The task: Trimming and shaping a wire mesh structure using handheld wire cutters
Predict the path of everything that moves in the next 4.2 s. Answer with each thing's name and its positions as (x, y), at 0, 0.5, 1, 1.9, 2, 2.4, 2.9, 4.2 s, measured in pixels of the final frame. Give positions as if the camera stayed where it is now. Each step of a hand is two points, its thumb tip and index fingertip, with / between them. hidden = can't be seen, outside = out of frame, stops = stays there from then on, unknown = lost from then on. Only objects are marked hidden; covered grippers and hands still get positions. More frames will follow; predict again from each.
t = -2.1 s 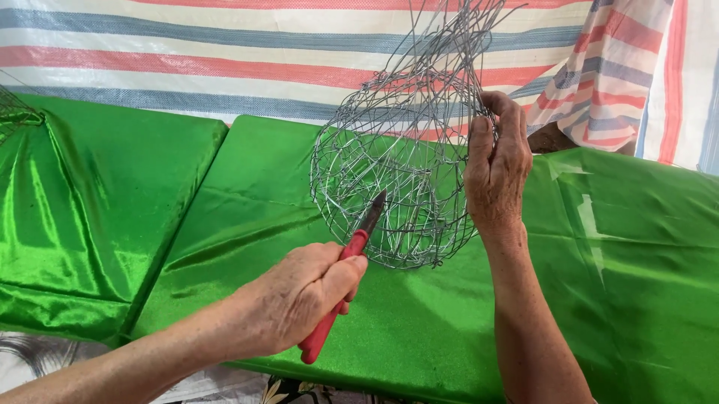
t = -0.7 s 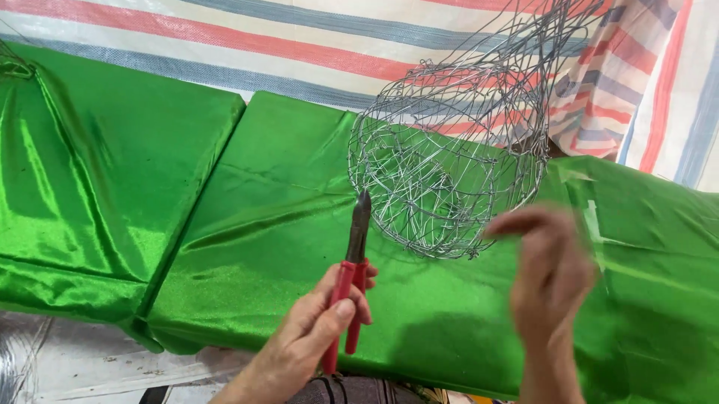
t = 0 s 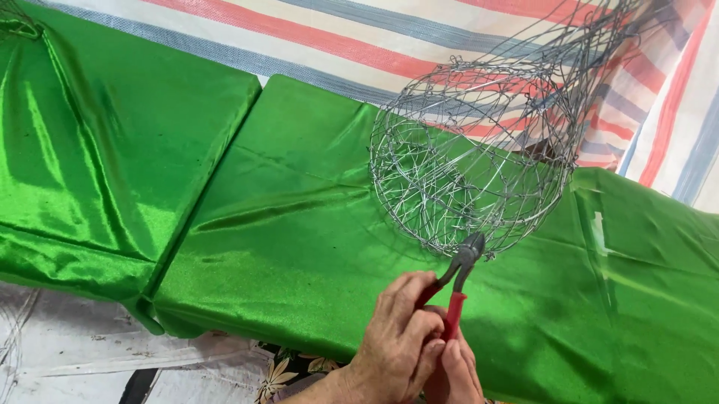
red-handled wire cutters: (446, 292) (487, 297) (497, 308) (530, 311) (547, 309) (577, 307) (550, 264) (561, 233)
rounded silver wire mesh structure: (474, 148) (474, 148) (483, 145) (512, 143) (502, 144) (476, 140) (470, 141) (482, 148)
left hand: (440, 338)/(436, 329) (416, 150)/(411, 125) (501, 92)/(472, 100) (558, 88)/(503, 108) (551, 95)/(499, 112) (513, 107)/(476, 127) (482, 128)/(458, 131) (514, 163)/(470, 153)
right hand: (453, 340)/(425, 308) (454, 338)/(454, 331) (469, 348)/(464, 340) (514, 359)/(500, 342) (533, 359)/(519, 337) (560, 346)/(533, 340) (546, 313)/(529, 282) (586, 281)/(575, 264)

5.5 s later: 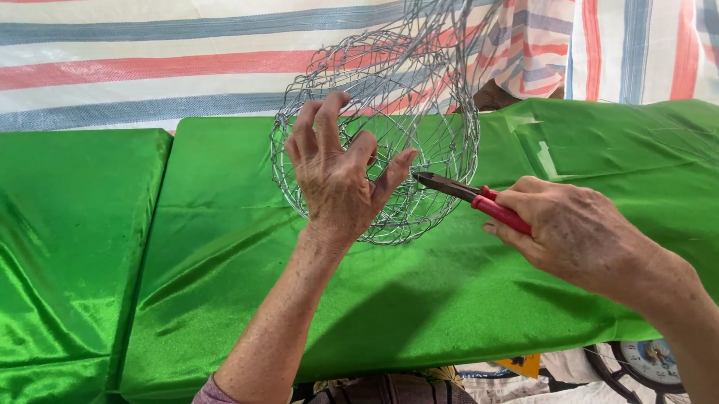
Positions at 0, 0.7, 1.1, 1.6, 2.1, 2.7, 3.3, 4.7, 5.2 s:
red-handled wire cutters: (483, 200) (488, 201) (489, 206) (531, 213) (510, 219) (512, 225) (529, 217) (500, 211) (483, 268)
left hand: (407, 147)/(370, 151) (410, 149)/(373, 155) (403, 142)/(368, 149) (398, 142)/(364, 149) (403, 141)/(367, 151) (421, 157)/(382, 166) (428, 161)/(384, 173) (422, 156)/(381, 171) (389, 142)/(353, 157)
right hand: (494, 234)/(499, 218) (504, 233)/(516, 240) (494, 239)/(490, 220) (531, 250)/(522, 238) (509, 254)/(510, 235) (514, 260)/(532, 237) (530, 249)/(558, 234) (505, 247)/(524, 260) (490, 305)/(469, 311)

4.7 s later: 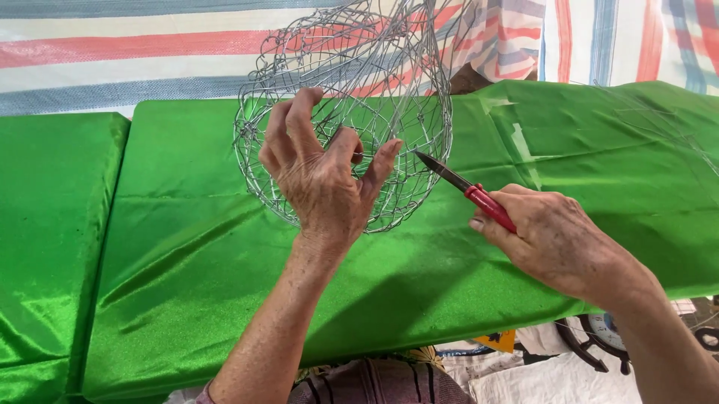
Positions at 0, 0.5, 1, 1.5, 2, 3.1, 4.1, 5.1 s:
red-handled wire cutters: (474, 193) (458, 250) (427, 267) (421, 260) (426, 257) (413, 239) (420, 241) (416, 237)
rounded silver wire mesh structure: (348, 117) (339, 116) (341, 115) (331, 113) (330, 110) (330, 110) (330, 110) (337, 117)
left hand: (394, 136)/(353, 153) (359, 122)/(323, 139) (355, 126)/(321, 141) (340, 117)/(304, 113) (346, 205)/(337, 215) (398, 286)/(403, 306) (400, 292)/(411, 309) (398, 273)/(406, 302)
right hand: (479, 228)/(498, 241) (465, 286)/(445, 293) (440, 290)/(414, 306) (429, 285)/(410, 290) (431, 283)/(411, 286) (430, 260)/(421, 270) (446, 261)/(440, 275) (436, 249)/(420, 266)

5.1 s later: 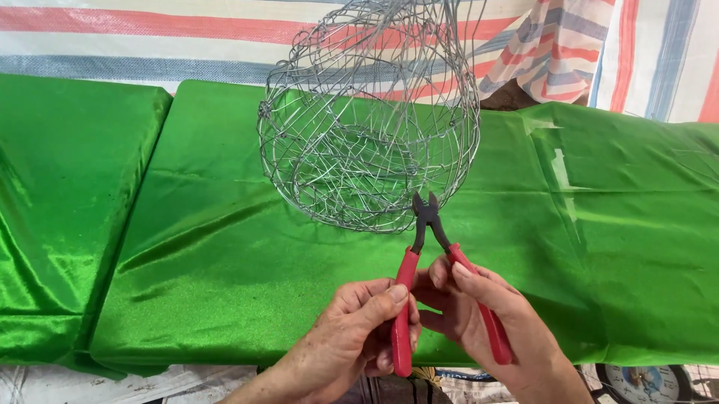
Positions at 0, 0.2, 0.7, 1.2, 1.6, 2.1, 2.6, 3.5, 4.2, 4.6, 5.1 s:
red-handled wire cutters: (434, 254) (435, 256) (431, 254) (457, 258) (425, 269) (409, 259) (420, 255) (467, 252) (457, 257) (448, 247) (451, 245)
rounded silver wire mesh structure: (370, 117) (368, 120) (361, 114) (360, 109) (362, 107) (362, 107) (358, 107) (359, 111) (354, 107) stops
left hand: (409, 288)/(413, 319) (416, 296)/(423, 323) (367, 202)/(339, 162) (380, 162)/(352, 143) (391, 161)/(341, 99) (393, 168)/(351, 118) (396, 170)/(354, 123) (375, 162)/(353, 112) (366, 145)/(339, 90) stops
right hand: (454, 270)/(433, 285) (445, 279)/(425, 291) (443, 271)/(423, 279) (463, 281)/(445, 285) (435, 293)/(413, 296) (417, 278)/(394, 277) (426, 270)/(409, 270) (469, 266)/(461, 280) (475, 274)/(455, 273) (472, 260)/(451, 264) (473, 262)/(454, 264)

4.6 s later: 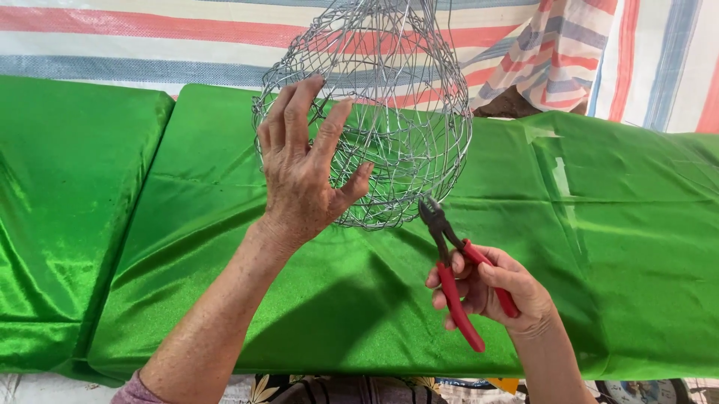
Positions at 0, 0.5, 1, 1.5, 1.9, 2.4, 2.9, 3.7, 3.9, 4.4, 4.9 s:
red-handled wire cutters: (455, 257) (457, 255) (449, 259) (428, 266) (424, 265) (420, 270) (425, 268) (436, 254) (439, 254) (446, 245) (459, 245)
left hand: (369, 157)/(348, 100) (372, 156)/(347, 97) (376, 160)/(352, 101) (379, 163)/(357, 103) (388, 171)/(359, 114) (383, 183)/(358, 128) (386, 184)/(362, 129) (393, 189)/(363, 126) (393, 186)/(365, 122) (386, 181)/(366, 123) (374, 179)/(365, 121)
right hand: (479, 270)/(457, 274) (479, 273)/(460, 274) (473, 277)/(453, 275) (447, 297)/(423, 280) (442, 294)/(414, 268) (431, 299)/(413, 276) (435, 298)/(417, 269) (448, 278)/(416, 247) (453, 275)/(419, 246) (462, 269)/(425, 236) (479, 264)/(444, 244)

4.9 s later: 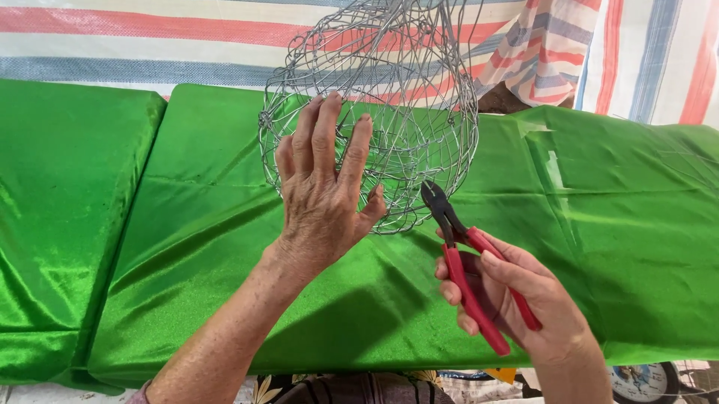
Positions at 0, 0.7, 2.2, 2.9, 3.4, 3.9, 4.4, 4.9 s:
red-handled wire cutters: (462, 245) (462, 245) (451, 262) (440, 270) (401, 301) (382, 283) (378, 278) (371, 264)
left hand: (374, 180)/(364, 123) (378, 176)/(374, 117) (367, 168)/(354, 105) (368, 169)/(355, 106) (376, 168)/(353, 104) (380, 166)/(347, 104) stops
right hand: (482, 263)/(446, 243) (483, 268)/(453, 237) (472, 281)/(450, 273) (449, 293)/(437, 287) (417, 324)/(396, 314) (395, 308)/(375, 295) (385, 303)/(370, 290) (365, 287)/(357, 270)

